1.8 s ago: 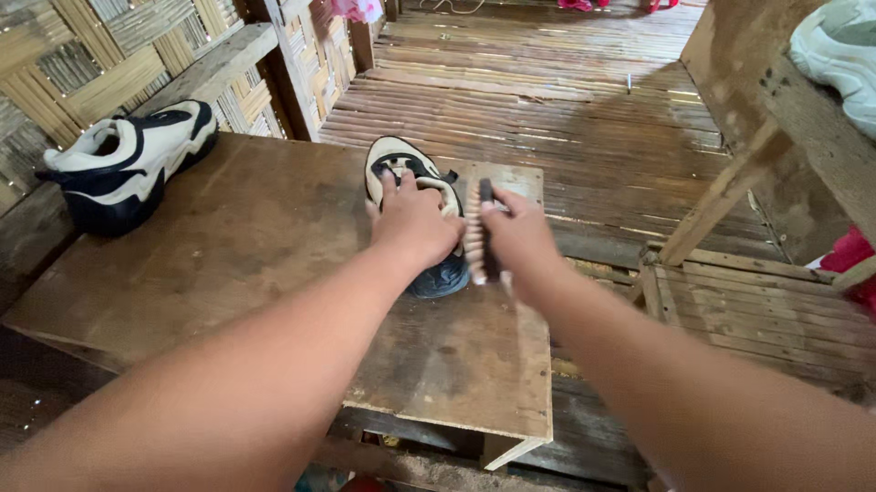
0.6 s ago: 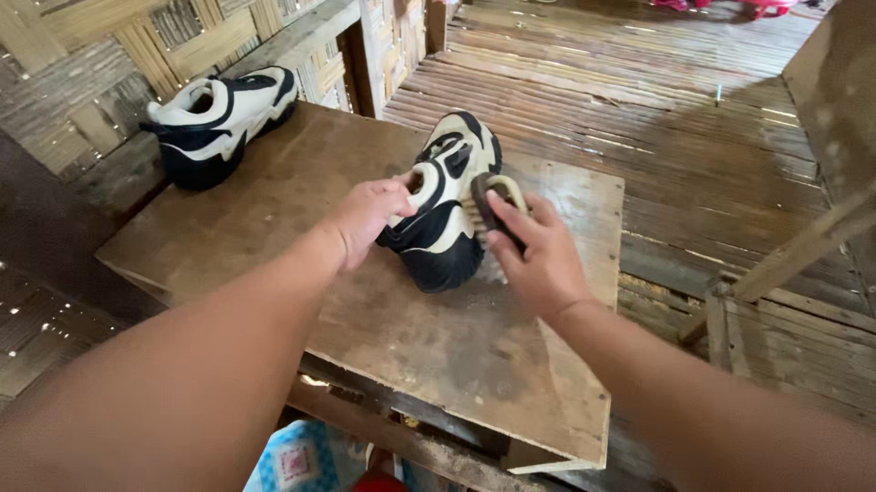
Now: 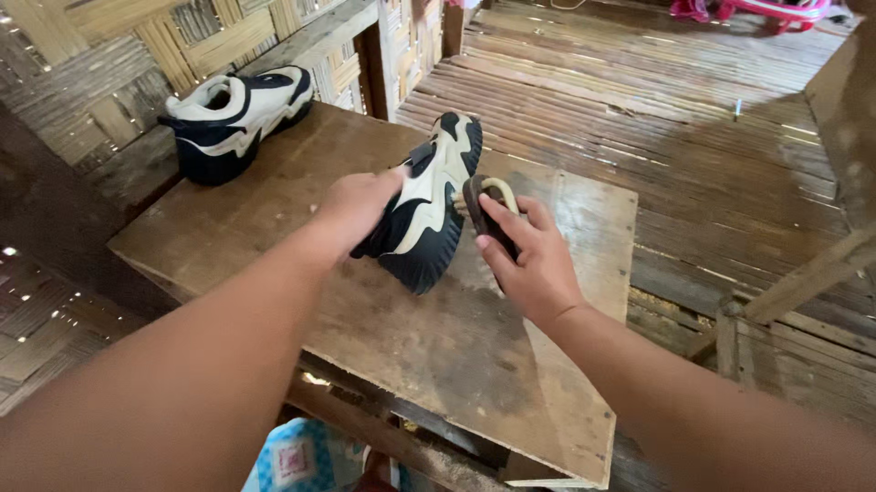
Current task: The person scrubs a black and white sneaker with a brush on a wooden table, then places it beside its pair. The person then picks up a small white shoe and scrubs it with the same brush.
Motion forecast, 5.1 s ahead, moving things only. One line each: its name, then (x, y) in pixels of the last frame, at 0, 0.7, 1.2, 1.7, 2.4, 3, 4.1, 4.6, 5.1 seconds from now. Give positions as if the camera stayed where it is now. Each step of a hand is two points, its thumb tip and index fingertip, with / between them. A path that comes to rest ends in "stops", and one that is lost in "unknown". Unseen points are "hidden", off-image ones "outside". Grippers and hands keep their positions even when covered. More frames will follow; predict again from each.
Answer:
black and white sneaker: (428, 201) (471, 204) (475, 210) (482, 217) (450, 212) (459, 216) (456, 202) (471, 216) (473, 209)
scrub brush with handle: (490, 215) (504, 189) (579, 165) (583, 177) (522, 246) (583, 234) (606, 219) (592, 179) (605, 169)
left hand: (401, 179)/(393, 202) (456, 189)/(455, 175) (454, 201)/(449, 187) (463, 210)/(450, 194) (466, 220)/(476, 177) (511, 268)/(531, 208) (477, 244)/(481, 158) (494, 235)/(494, 190) (489, 201)/(498, 187)
right hand: (482, 239)/(484, 198) (507, 230)/(496, 191) (555, 188)/(566, 154) (573, 193)/(583, 159) (517, 290)/(520, 246) (578, 223)/(584, 200) (604, 208)/(608, 185) (583, 201)/(592, 168) (595, 192)/(609, 158)

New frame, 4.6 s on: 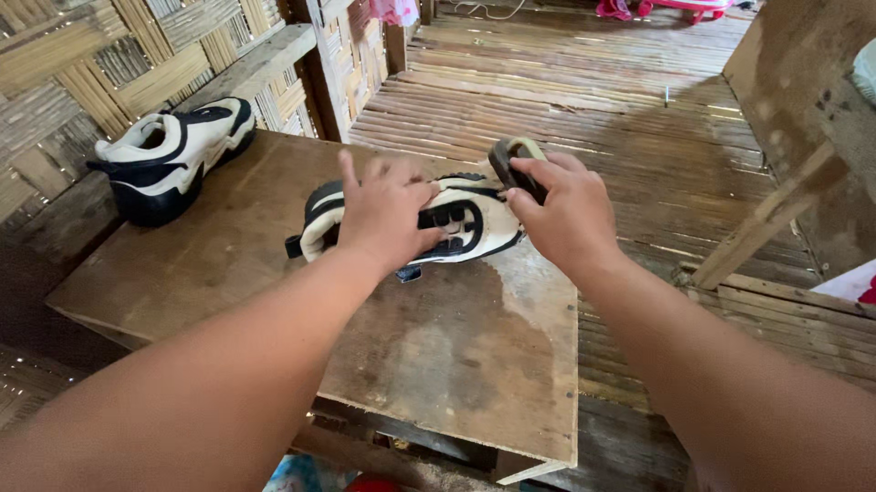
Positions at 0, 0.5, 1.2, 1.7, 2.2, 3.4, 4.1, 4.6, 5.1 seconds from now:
black and white sneaker: (413, 223) (414, 215) (425, 224) (425, 226) (419, 224) (409, 246) (418, 240) (415, 234) (426, 229)
scrub brush with handle: (517, 172) (528, 161) (544, 172) (547, 176) (536, 178) (459, 197) (552, 193) (499, 188) (520, 163)
left hand: (437, 238)/(432, 195) (428, 206)/(436, 191) (456, 234)/(462, 190) (459, 233)/(464, 194) (459, 235)/(462, 192) (410, 272)/(374, 187) (407, 266)/(394, 193) (443, 268)/(425, 191) (446, 265)/(421, 188)
right hand: (512, 194)/(516, 162) (522, 184)/(530, 151) (527, 191)/(529, 161) (538, 202)/(539, 173) (523, 204)/(525, 170) (461, 237)/(452, 199) (526, 219)/(537, 186) (489, 224)/(495, 185) (512, 183)/(524, 150)

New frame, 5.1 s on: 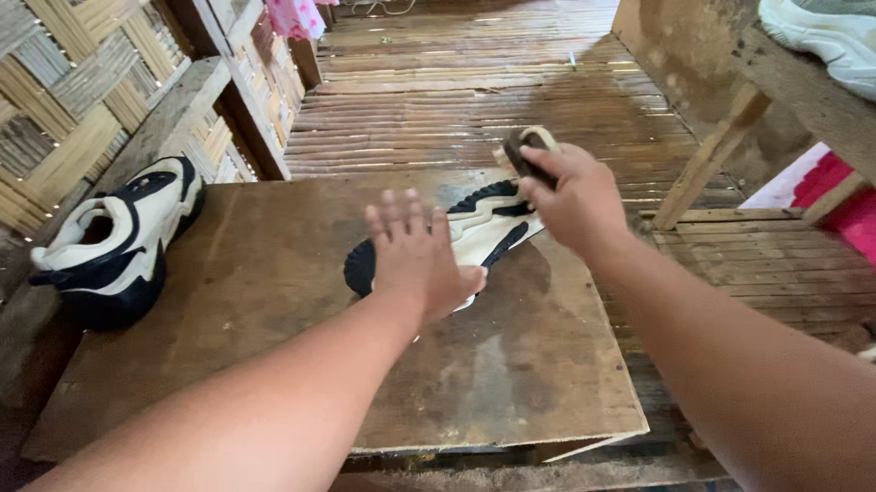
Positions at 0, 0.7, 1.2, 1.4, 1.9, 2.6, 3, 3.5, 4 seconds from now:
scrub brush with handle: (530, 157) (544, 161) (512, 158) (554, 172) (536, 175) (553, 180) (438, 208) (471, 215) (505, 209)
left hand: (479, 272)/(432, 202) (486, 268)/(437, 194) (482, 263)/(431, 193) (481, 270)/(431, 193) (481, 270)/(432, 197) (478, 274)/(426, 198) (440, 305)/(376, 202) (440, 312)/(373, 206) (418, 296)/(374, 202)
right hand: (527, 178)/(530, 144) (531, 191)/(529, 162) (506, 196)/(504, 168) (550, 192)/(553, 161) (525, 215)/(520, 180) (549, 207)/(551, 173) (444, 255)/(432, 224) (473, 259)/(462, 220) (500, 250)/(498, 210)

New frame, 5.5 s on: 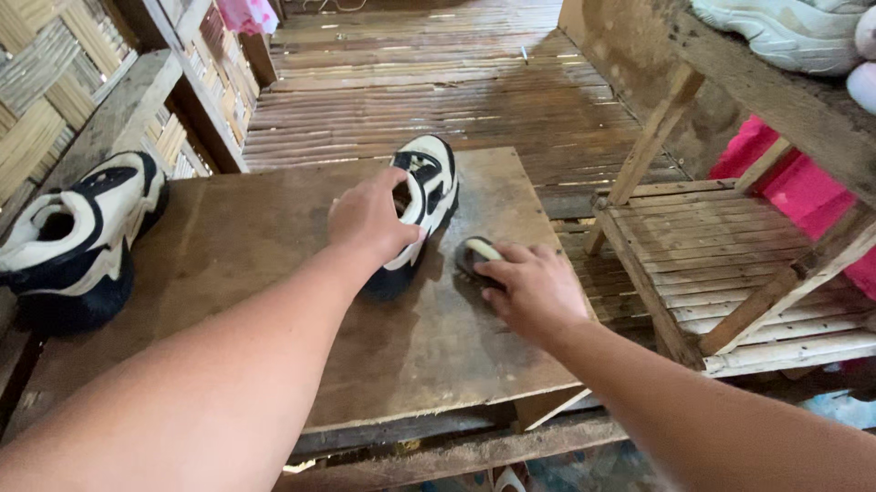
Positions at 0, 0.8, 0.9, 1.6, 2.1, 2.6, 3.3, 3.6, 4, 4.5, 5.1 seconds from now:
black and white sneaker: (413, 212) (486, 222) (484, 222) (481, 220) (467, 210) (419, 206) (414, 206) (419, 205) (422, 204) (397, 198) (251, 208)
scrub brush with handle: (480, 261) (594, 200) (570, 186) (572, 166) (562, 164) (504, 219) (498, 212) stops
left hand: (420, 235)/(402, 178) (509, 205)/(482, 202) (518, 195)/(484, 193) (506, 194)/(486, 184) (505, 211)/(468, 189) (436, 176)/(426, 179) (453, 182)/(431, 179) (459, 182)/(427, 167) (461, 230)/(419, 188) (419, 211)/(381, 172) (236, 225)/(199, 180)
right hand: (488, 297)/(480, 267) (586, 225)/(591, 187) (567, 217)/(569, 177) (570, 181)/(569, 154) (564, 179)/(565, 154) (500, 213)/(497, 197) (479, 219)/(460, 172) (474, 230)/(456, 181) (473, 249)/(442, 184) (441, 212)/(422, 181) (266, 218)/(242, 188)

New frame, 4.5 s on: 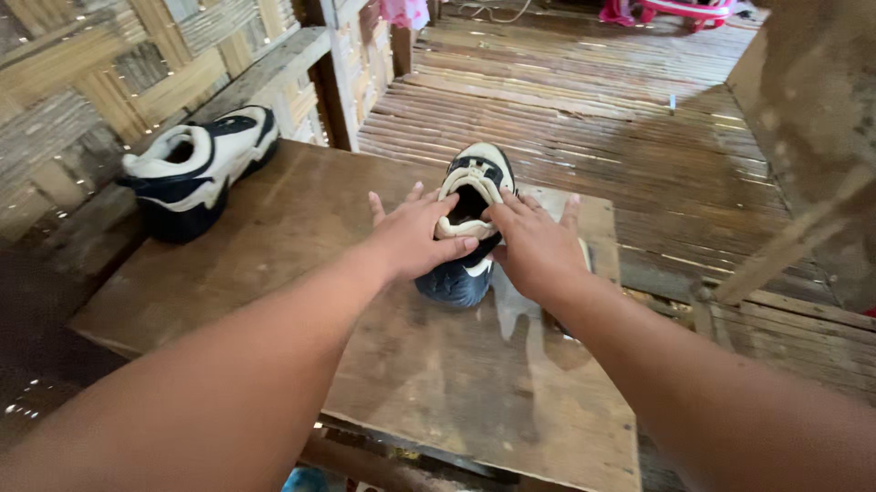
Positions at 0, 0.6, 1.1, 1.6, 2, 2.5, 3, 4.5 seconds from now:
black and white sneaker: (467, 221) (333, 189) (283, 181) stops
left hand: (475, 247)/(453, 196) (304, 206)/(290, 156) (240, 192)/(229, 147) (221, 191)/(216, 154) (226, 185)/(214, 150) (236, 171)/(219, 135) (341, 213)/(340, 152) (699, 262)/(746, 187)
right hand: (497, 254)/(489, 217) (333, 207)/(322, 173) (264, 196)/(253, 162) (255, 197)/(242, 163) (255, 199)/(235, 156) (290, 208)/(259, 143) (403, 228)/(384, 158) (772, 277)/(810, 212)

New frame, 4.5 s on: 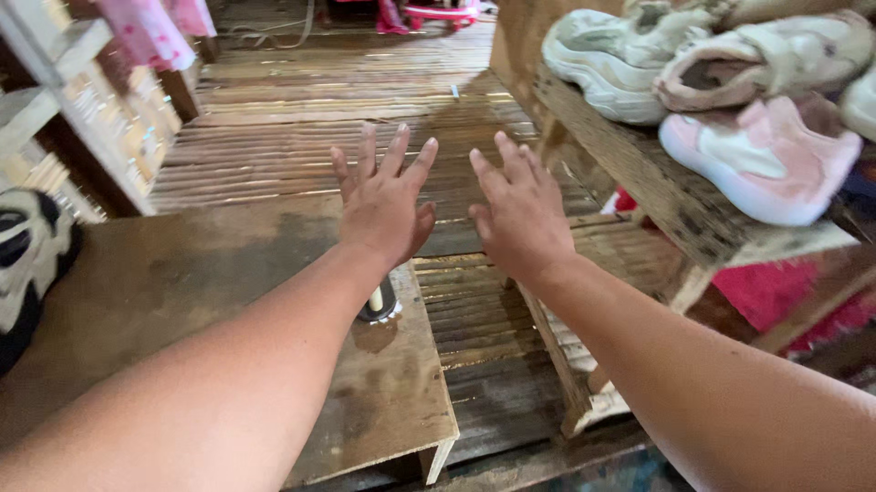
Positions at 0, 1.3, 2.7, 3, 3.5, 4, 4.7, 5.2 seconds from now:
scrub brush with handle: (378, 297) (378, 297) (378, 297) (378, 297) (378, 297) (378, 297) (378, 297) (350, 264)
small white shoe: (760, 61) (760, 61) (637, 93) (609, 99) (550, 112) (451, 149) (290, 216) (298, 259)
left hand: (428, 213)/(432, 143) (648, 122)/(687, 85) (592, 99)/(584, 99) (567, 106)/(564, 100) (514, 118)/(515, 112) (419, 163)/(421, 154) (262, 229)/(260, 221) (267, 276)/(266, 272)
right hand: (475, 207)/(474, 149) (773, 180)/(802, 117) (685, 185)/(714, 126) (672, 182)/(689, 135) (600, 176)/(605, 126) (487, 209)/(482, 151) (337, 294)/(338, 246) (364, 294)/(374, 267)

